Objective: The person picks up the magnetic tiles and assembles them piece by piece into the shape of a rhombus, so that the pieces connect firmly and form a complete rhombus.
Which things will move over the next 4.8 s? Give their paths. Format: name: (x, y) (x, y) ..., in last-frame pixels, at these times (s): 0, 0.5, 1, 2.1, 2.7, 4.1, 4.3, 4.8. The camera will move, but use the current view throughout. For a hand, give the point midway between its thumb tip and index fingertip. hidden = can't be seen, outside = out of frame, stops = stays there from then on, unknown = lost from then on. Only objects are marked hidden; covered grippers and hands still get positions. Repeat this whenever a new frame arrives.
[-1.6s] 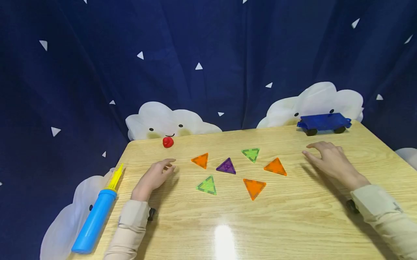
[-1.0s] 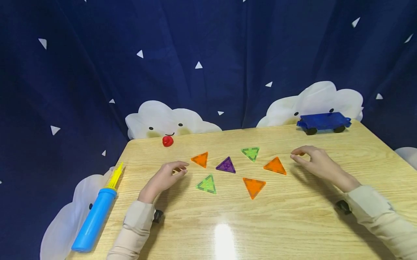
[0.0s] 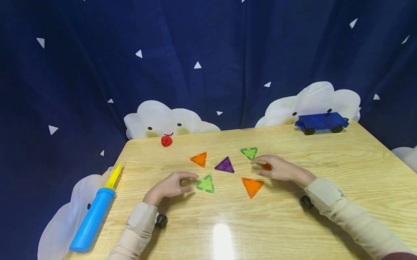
purple triangular magnetic tile: (225, 166) (225, 166) (225, 166) (226, 170) (226, 170) (229, 172) (229, 172) (229, 175)
left hand: (198, 183) (199, 187) (198, 188) (200, 187) (208, 181) stops
right hand: (256, 168) (240, 171) (235, 175) (235, 174) (230, 167) (233, 172) stops

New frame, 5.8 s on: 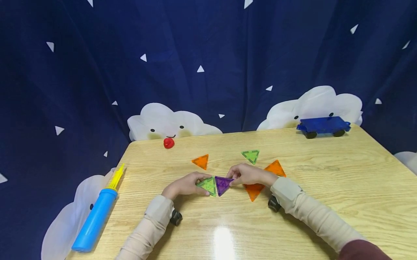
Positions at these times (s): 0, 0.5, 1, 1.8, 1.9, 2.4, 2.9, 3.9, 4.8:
orange triangular magnetic tile: (202, 161) (202, 161) (202, 161) (202, 161) (202, 161) (202, 161) (202, 161) (211, 165) (222, 168)
right hand: (230, 183) (230, 183) (230, 185) (230, 190) (230, 189) (219, 172) (208, 170) (220, 175) (232, 177)

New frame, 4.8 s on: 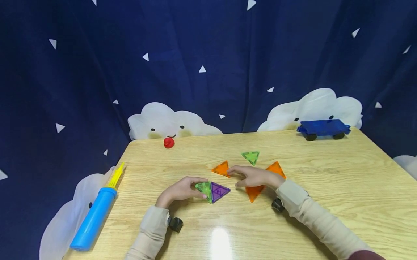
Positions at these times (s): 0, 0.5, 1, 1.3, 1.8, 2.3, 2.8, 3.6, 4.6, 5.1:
orange triangular magnetic tile: (222, 169) (222, 169) (223, 170) (223, 170) (227, 171) (228, 172) (229, 176) (222, 179) stops
left hand: (210, 188) (209, 188) (210, 188) (210, 188) (210, 188) (210, 187) (210, 187) (210, 186) (215, 181) (217, 182)
right hand: (232, 178) (226, 168) (225, 168) (227, 168) (230, 169) (231, 167) (233, 170) (226, 173) (221, 178) (220, 180)

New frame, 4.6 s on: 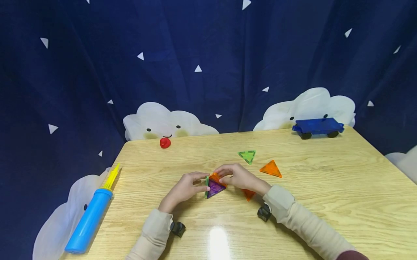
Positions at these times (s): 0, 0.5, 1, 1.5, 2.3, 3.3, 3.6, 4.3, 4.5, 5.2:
green triangular magnetic tile: (207, 187) (209, 187) (211, 189) (210, 188) (204, 182) (202, 181) stops
purple triangular magnetic tile: (214, 188) (216, 189) (218, 189) (216, 188) (209, 180) stops
orange triangular magnetic tile: (217, 179) (216, 179) (215, 179) (211, 178) (205, 171) stops
left hand: (212, 181) (214, 182) (213, 182) (212, 180) (205, 175) (203, 174) (202, 173) (202, 171) (203, 170) (223, 178)
right hand: (218, 177) (217, 179) (219, 179) (216, 179) (234, 174) (268, 171) (262, 178) (260, 184) (260, 184) (261, 181)

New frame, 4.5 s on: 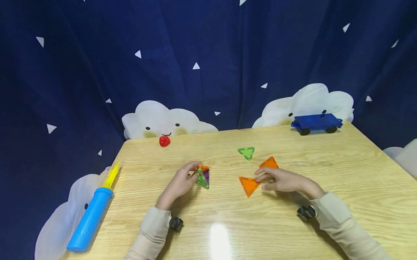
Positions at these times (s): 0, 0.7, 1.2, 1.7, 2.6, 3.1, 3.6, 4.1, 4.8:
orange triangular magnetic tile: (270, 164) (270, 164) (270, 164) (271, 166) (267, 171) (267, 172) (267, 171) (266, 173) (262, 174)
left hand: (202, 167) (222, 175) (247, 186) (251, 193) (244, 194) (245, 189) (245, 188) (244, 190) (242, 181)
right hand: (259, 181) (260, 178) (273, 167) (273, 170) (271, 175) (269, 168) (267, 168) stops

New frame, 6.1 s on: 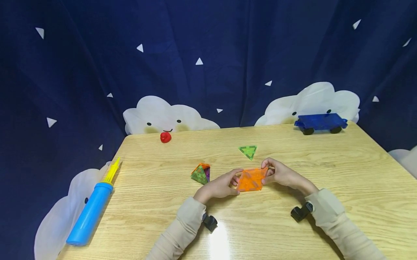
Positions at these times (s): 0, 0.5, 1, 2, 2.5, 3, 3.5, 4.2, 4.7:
orange triangular magnetic tile: (257, 177) (256, 177) (257, 177) (256, 180) (254, 183) stops
right hand: (264, 176) (262, 176) (261, 176) (258, 179) (258, 180) (257, 184) (258, 185) (258, 164) (251, 157)

